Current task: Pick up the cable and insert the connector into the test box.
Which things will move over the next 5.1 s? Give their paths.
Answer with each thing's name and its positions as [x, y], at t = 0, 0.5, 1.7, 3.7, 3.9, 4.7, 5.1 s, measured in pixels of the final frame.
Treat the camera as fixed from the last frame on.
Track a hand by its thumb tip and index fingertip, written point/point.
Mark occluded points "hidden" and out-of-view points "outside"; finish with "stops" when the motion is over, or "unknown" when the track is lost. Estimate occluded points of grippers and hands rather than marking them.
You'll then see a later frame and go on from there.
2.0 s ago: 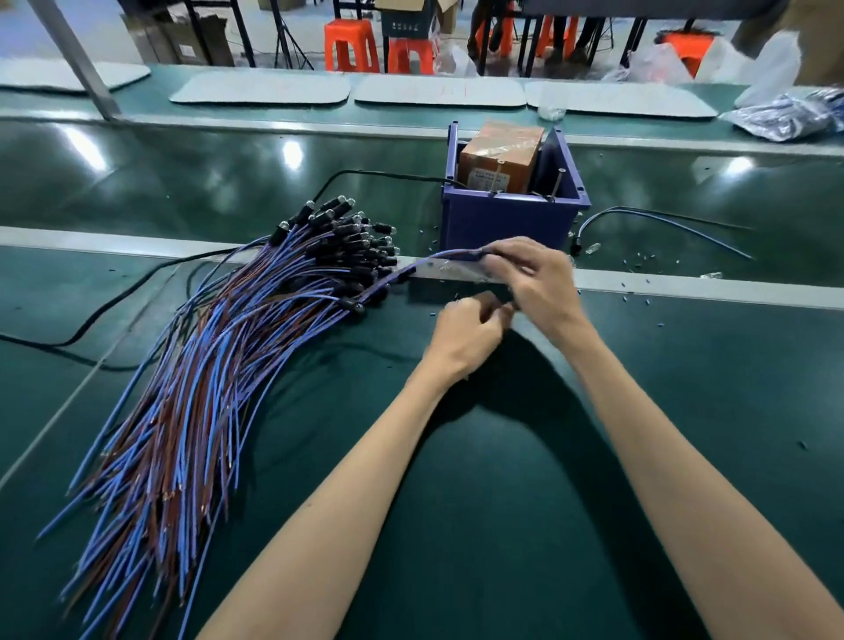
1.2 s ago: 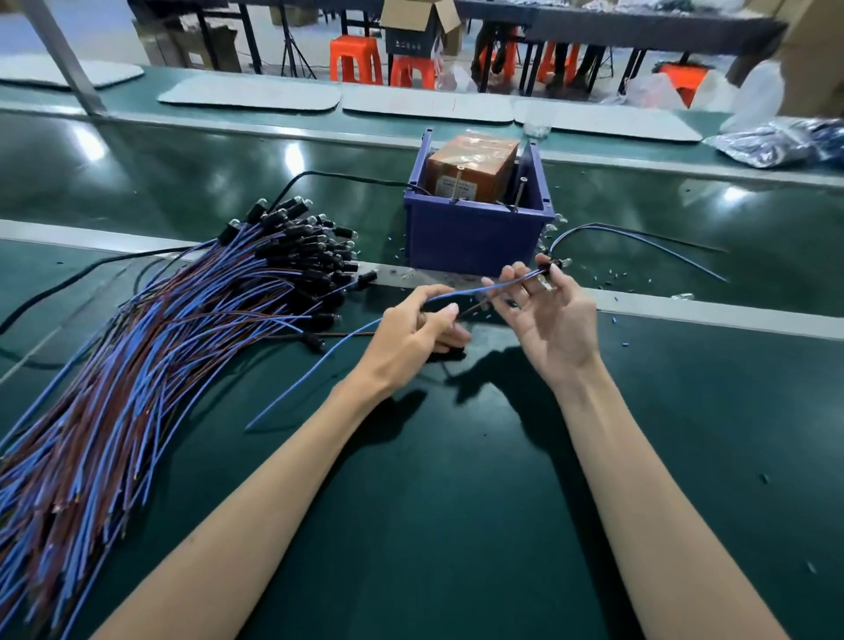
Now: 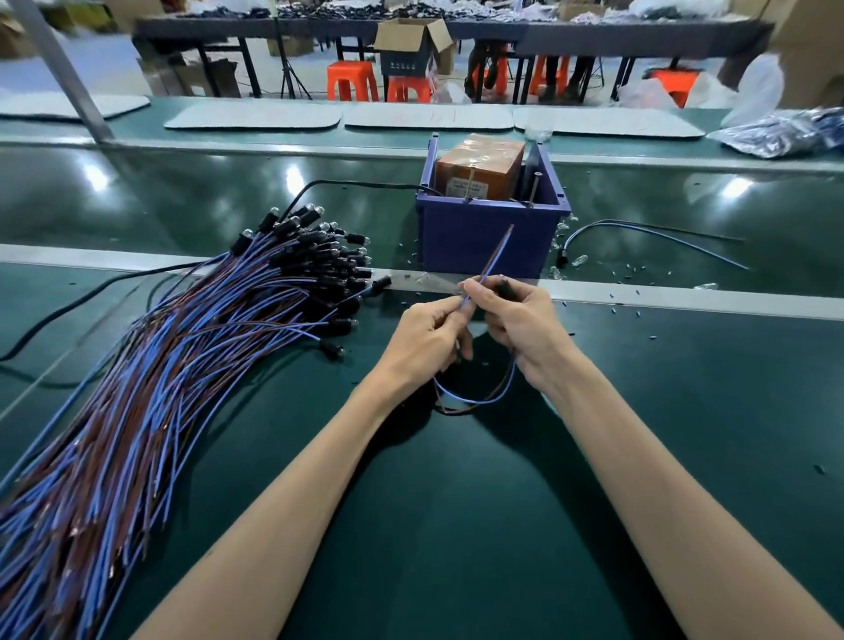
blue and brown cable with bulb socket: [468, 401] [459, 367] [486, 345] [664, 278] [739, 349] stops
blue and brown cable with bulb socket: [257, 333] [257, 333] [257, 333] [257, 333] [257, 333] [336, 306] [456, 279]
left hand: [469, 300]/[479, 322] [422, 262]/[449, 265] [453, 252]/[462, 276] unknown
right hand: [464, 284]/[463, 290] [508, 262]/[495, 274] [547, 248]/[533, 250] [671, 286]/[638, 269] [650, 306]/[610, 277] [479, 217]/[480, 212] [593, 201]/[587, 218]

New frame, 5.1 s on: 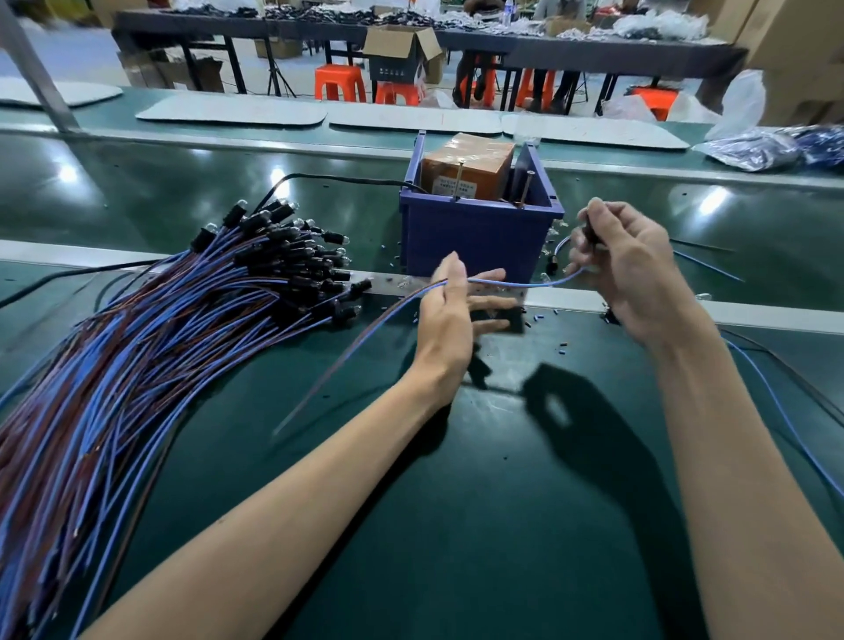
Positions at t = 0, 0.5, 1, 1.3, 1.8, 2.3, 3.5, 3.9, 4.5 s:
blue and brown cable with bulb socket: [442, 282] [548, 395] [537, 400] [519, 389] [534, 365] [541, 356] [686, 434] [723, 385] [723, 385]
left hand: [454, 261]/[469, 253] [514, 287]/[519, 301] [495, 275]/[507, 290] [444, 265]/[471, 264] [441, 263]/[472, 262] [458, 264]/[484, 271] [651, 478]/[611, 495] [605, 391]/[610, 397] [493, 377]/[510, 374]
right hand: [589, 202]/[583, 219] [523, 263]/[530, 261] [499, 255]/[506, 264] [510, 248]/[502, 262] [522, 234]/[514, 239] [514, 231]/[511, 237] [651, 260]/[603, 231] [613, 308]/[555, 291] [364, 312]/[357, 303]

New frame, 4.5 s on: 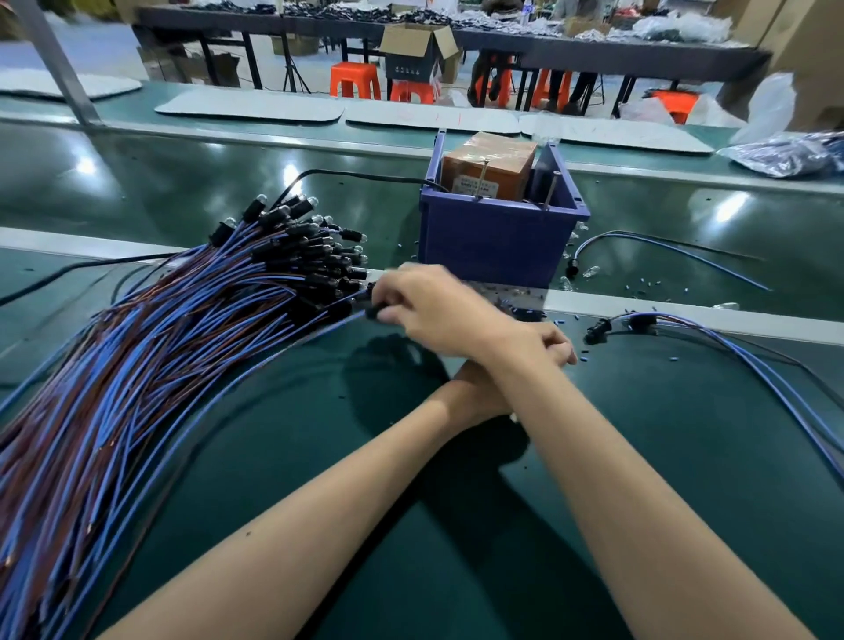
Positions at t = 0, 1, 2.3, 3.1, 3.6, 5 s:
blue and brown cable with bulb socket: [231, 385] [548, 352] [570, 385] [569, 394] [572, 395] [749, 391]
left hand: [510, 382]/[528, 380] [496, 274]/[516, 276] [497, 295]/[520, 313] [513, 302]/[533, 326] [512, 284]/[531, 330] [578, 371]/[577, 392]
right hand: [380, 311]/[372, 302] [558, 253]/[574, 256] [532, 275]/[524, 278] [522, 280]/[514, 282] [524, 283]/[518, 289] [571, 288]/[546, 262]

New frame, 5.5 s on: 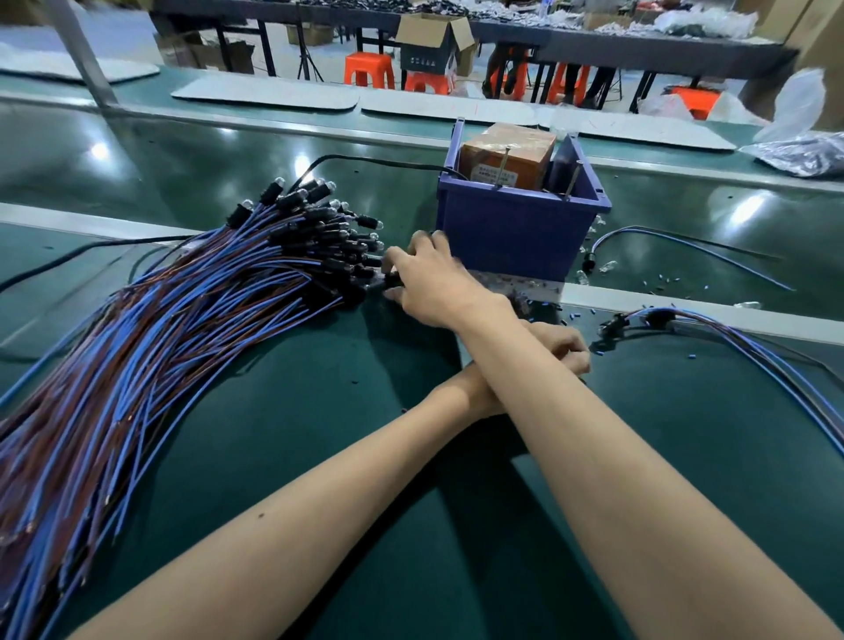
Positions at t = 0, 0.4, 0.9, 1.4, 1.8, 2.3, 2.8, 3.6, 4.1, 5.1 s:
blue and brown cable with bulb socket: [277, 329] [327, 308] [520, 304] [569, 397] [565, 383] [557, 381] [562, 361] [571, 374] [573, 369] [785, 467]
right hand: [391, 287]/[392, 262] [450, 233]/[449, 240] [613, 222]/[611, 244] [525, 278]/[528, 292] [566, 246]/[564, 256] [570, 251]/[555, 252] [576, 252]/[552, 252] [561, 254]/[543, 255] [557, 252]/[550, 281] [634, 268]/[621, 263]

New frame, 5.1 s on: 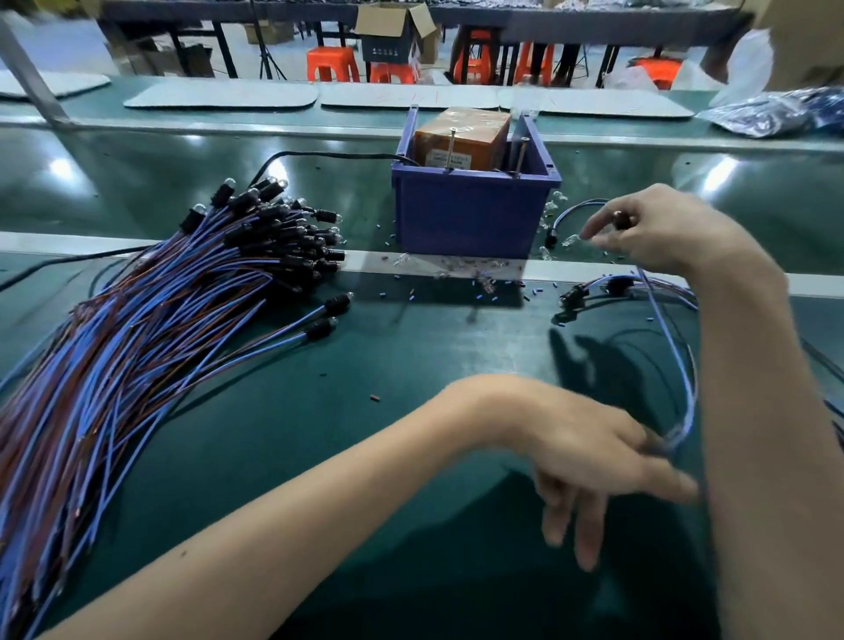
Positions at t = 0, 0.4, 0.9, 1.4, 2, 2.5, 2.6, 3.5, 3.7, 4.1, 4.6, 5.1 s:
blue and brown cable with bulb socket: [688, 402] [739, 366] [739, 366] [739, 366] [739, 366] [739, 366] [739, 366] hidden hidden hidden hidden hidden
blue and brown cable with bulb socket: [211, 369] [211, 369] [211, 369] [289, 327] [449, 275] [509, 325] [512, 327] [531, 316] [536, 326] [533, 340] [534, 351] [536, 355]
left hand: [678, 473]/[640, 451] [625, 414]/[628, 384] [524, 329]/[526, 342] [512, 282]/[520, 291] [471, 239]/[452, 248] [486, 255]/[515, 279] [491, 257]/[520, 281] [437, 244]/[433, 215] [441, 253]/[425, 215] [457, 263]/[466, 233] [466, 272]/[485, 251] [468, 275]/[494, 257]
right hand: [587, 239]/[574, 235] [586, 287]/[552, 269] [427, 274]/[405, 261] [444, 186]/[452, 187] [514, 210]/[534, 224] [490, 226]/[492, 232] [490, 227]/[493, 229] [558, 221]/[555, 211] [558, 239]/[550, 232] [535, 250]/[528, 247] [525, 250]/[519, 247] [522, 252]/[513, 248]

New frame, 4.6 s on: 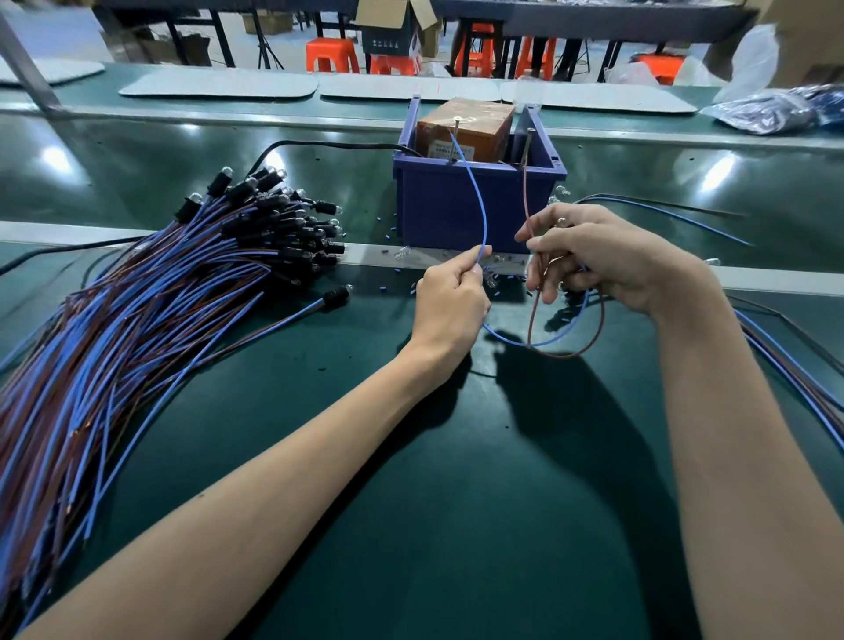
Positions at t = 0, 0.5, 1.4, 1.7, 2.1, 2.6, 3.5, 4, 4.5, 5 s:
blue and brown cable with bulb socket: [538, 347] [541, 351] [529, 374] [578, 362] [554, 356] [504, 283] [681, 293] [708, 359] [708, 359] hidden
blue and brown cable with bulb socket: [227, 350] [227, 350] [227, 350] [227, 350] [227, 350] [227, 350] [227, 350] [227, 350] [289, 301] [332, 268]
left hand: [468, 266]/[487, 245] [469, 269]/[497, 251] [497, 263]/[429, 195] [517, 286]/[493, 300] [722, 484]/[683, 488] [667, 385]/[652, 349] unknown
right hand: [529, 245]/[523, 241] [525, 246]/[517, 242] [513, 233]/[517, 274] [617, 165]/[616, 243] [617, 206]/[631, 216] [643, 205]/[599, 188] [600, 257]/[576, 234] [338, 299]/[326, 274] [472, 165]/[491, 164] [515, 255]/[523, 243]

